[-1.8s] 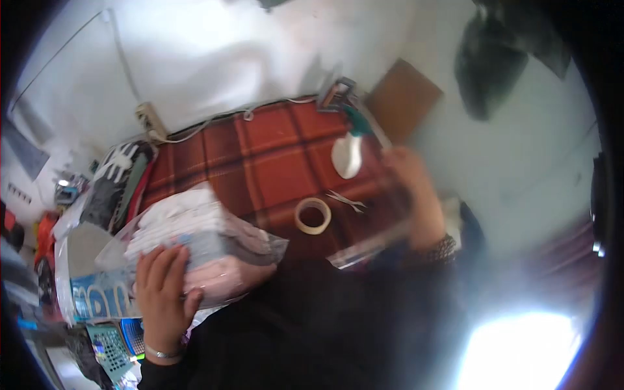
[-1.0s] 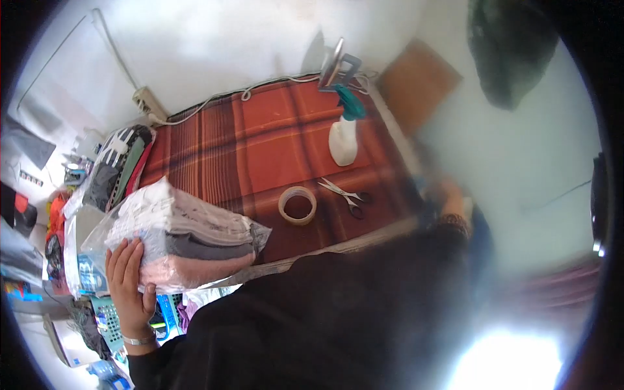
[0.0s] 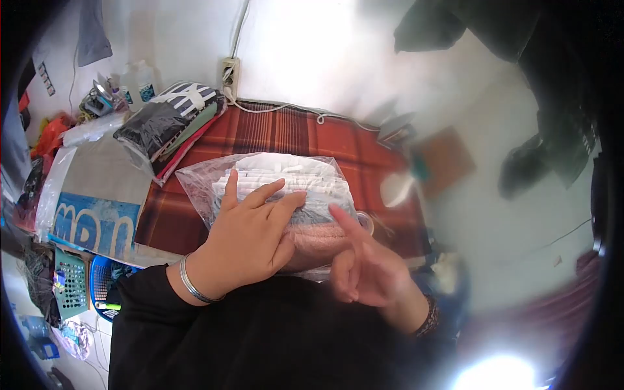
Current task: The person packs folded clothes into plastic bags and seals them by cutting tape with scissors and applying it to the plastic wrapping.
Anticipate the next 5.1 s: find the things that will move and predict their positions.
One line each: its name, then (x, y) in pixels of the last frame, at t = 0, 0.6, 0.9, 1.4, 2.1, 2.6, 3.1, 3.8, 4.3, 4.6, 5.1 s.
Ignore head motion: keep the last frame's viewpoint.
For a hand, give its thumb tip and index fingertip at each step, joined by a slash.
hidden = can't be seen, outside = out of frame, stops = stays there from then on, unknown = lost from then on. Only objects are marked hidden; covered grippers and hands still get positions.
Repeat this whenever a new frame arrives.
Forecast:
clear plastic bag of folded white, grey and pink clothes: (278, 207) (283, 206) (284, 208) (283, 211) (288, 214) (306, 210) (341, 209) (320, 210) (285, 217) (276, 217) (278, 216)
left hand: (287, 236)/(297, 196) (310, 258)/(313, 211) (309, 255)/(312, 210) (303, 256)/(306, 213) (305, 261)/(307, 215) (313, 245)/(306, 206) (342, 235)/(310, 195) (327, 238)/(302, 197) (314, 259)/(311, 215) (305, 267)/(304, 223) (307, 266)/(308, 223)
right hand: (369, 243)/(331, 209) (368, 261)/(333, 238) (365, 274)/(335, 249) (335, 258)/(333, 219) (345, 278)/(340, 241) (408, 246)/(416, 218) (432, 227)/(435, 231) (458, 216)/(458, 215) (354, 223)/(344, 218) (326, 179)/(323, 177) (320, 186)/(323, 173)

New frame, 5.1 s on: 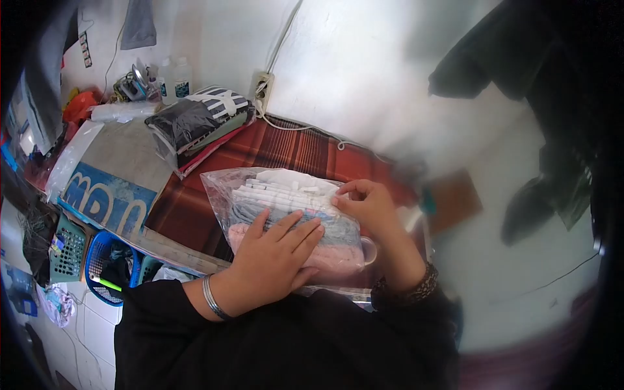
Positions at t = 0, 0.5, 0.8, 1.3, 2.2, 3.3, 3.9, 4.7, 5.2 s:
left hand: (311, 271)/(319, 231) (312, 271)/(322, 229) (313, 270)/(321, 230) (310, 271)/(321, 230) (224, 163)/(225, 160) (226, 161)/(222, 154) (215, 150)/(228, 138) (258, 217)/(267, 171) (270, 246)/(279, 198)
right hand: (334, 203)/(338, 192) (325, 194)/(331, 165) (318, 201)/(323, 159) (336, 180)/(352, 146) (248, 247)/(259, 201) (240, 239)/(250, 214) (242, 242)/(237, 204) (254, 250)/(250, 224) (283, 252)/(281, 234)

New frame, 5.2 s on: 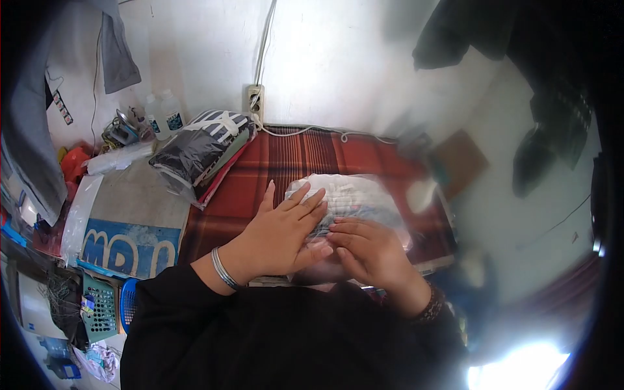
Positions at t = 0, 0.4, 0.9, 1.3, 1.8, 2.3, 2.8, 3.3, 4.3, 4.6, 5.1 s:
clear plastic bag of folded white, grey and pink clothes: (343, 222) (342, 222) (336, 222) (340, 222) (339, 219) (340, 219) (342, 220) (361, 216) (344, 228) (353, 224) (361, 221)
left hand: (327, 251)/(320, 205) (329, 257)/(323, 202) (305, 175)/(311, 168) (316, 177)/(306, 190) (299, 152)/(291, 152) (286, 257)/(308, 207) (295, 267)/(320, 211) (308, 269)/(332, 219) (317, 222)/(309, 217) (318, 229)/(323, 215) (329, 225)/(335, 208)
right hand: (340, 253)/(334, 237) (348, 245)/(340, 221) (335, 246)/(329, 221) (336, 246)/(331, 222) (340, 243)/(334, 220) (334, 247)/(334, 221) (306, 262)/(311, 231) (309, 273)/(304, 252) (452, 216)/(449, 216) (461, 213)/(459, 213) (469, 203)/(468, 202)

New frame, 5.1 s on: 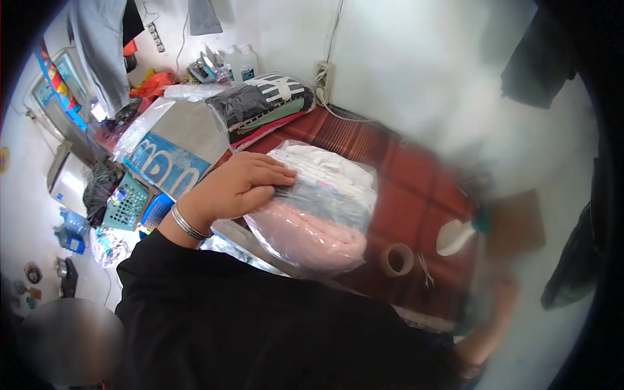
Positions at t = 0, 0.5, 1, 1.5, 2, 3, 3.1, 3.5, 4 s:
clear plastic bag of folded white, grey and pink clothes: (312, 207) (268, 186) (271, 185) (275, 184) (278, 185) (321, 200) (337, 210) (329, 217) (339, 205)
left hand: (267, 190)/(290, 179) (253, 167)/(283, 168) (259, 166)/(288, 164) (257, 195)/(288, 166) (253, 198)/(284, 169) (295, 229)/(303, 178) (304, 229)/(309, 181) (283, 187)/(279, 157) (298, 194)/(289, 154)
right hand: (494, 272)/(494, 271) (281, 203)/(291, 207) (273, 176)/(284, 185) (275, 189)/(287, 182) (276, 221)/(292, 185) (503, 271)/(504, 269) (500, 283)/(500, 285) (479, 275)/(478, 282) (508, 265)/(507, 264)

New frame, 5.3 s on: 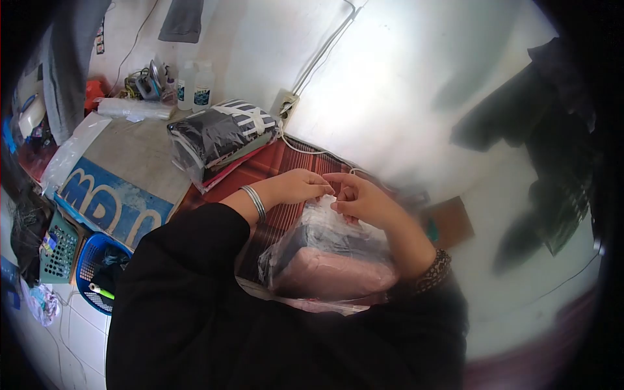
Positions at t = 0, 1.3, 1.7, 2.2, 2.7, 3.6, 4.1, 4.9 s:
clear plastic bag of folded white, grey and pink clothes: (330, 249) (326, 246) (329, 247) (346, 248) (346, 249) (362, 259) stops
roll of clear packing tape: hidden hidden hidden hidden (373, 273) (426, 297) (434, 297) (416, 316)
left hand: (330, 190)/(331, 194) (325, 207)/(311, 198) (328, 204)/(313, 196) (346, 209)/(338, 195) (363, 221)/(343, 196) (417, 320)/(424, 308) (422, 318)/(424, 310) (419, 310)/(407, 305)
right hand: (334, 208)/(326, 181) (340, 235)/(336, 211) (334, 241)/(337, 216) (424, 253)/(424, 236) (385, 267)/(387, 267) (438, 289)/(433, 278) (443, 307)/(448, 293) (419, 306)/(421, 302)

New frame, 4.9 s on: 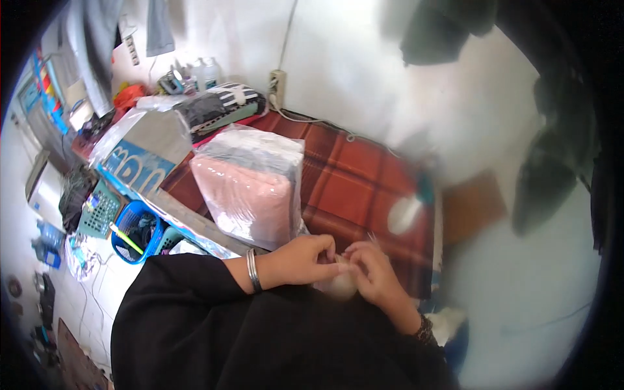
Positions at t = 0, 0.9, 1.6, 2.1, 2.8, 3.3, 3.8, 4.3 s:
roll of clear packing tape: (337, 280) (337, 279) (336, 265) (341, 267) (368, 252) (367, 252) (364, 254) (380, 250)
left hand: (342, 271)/(328, 259) (337, 268)/(336, 257) (343, 274)/(350, 244) (347, 256)/(361, 252) (327, 171)/(373, 188) (294, 171)/(365, 192) (291, 175)/(366, 195) (308, 181)/(375, 198)
right hand: (350, 268)/(355, 262) (344, 271)/(345, 266) (348, 271)/(351, 264) (356, 255)/(368, 241) (365, 259)/(362, 255) (362, 259)/(361, 255) (359, 260)/(358, 256) (371, 248)/(370, 246)

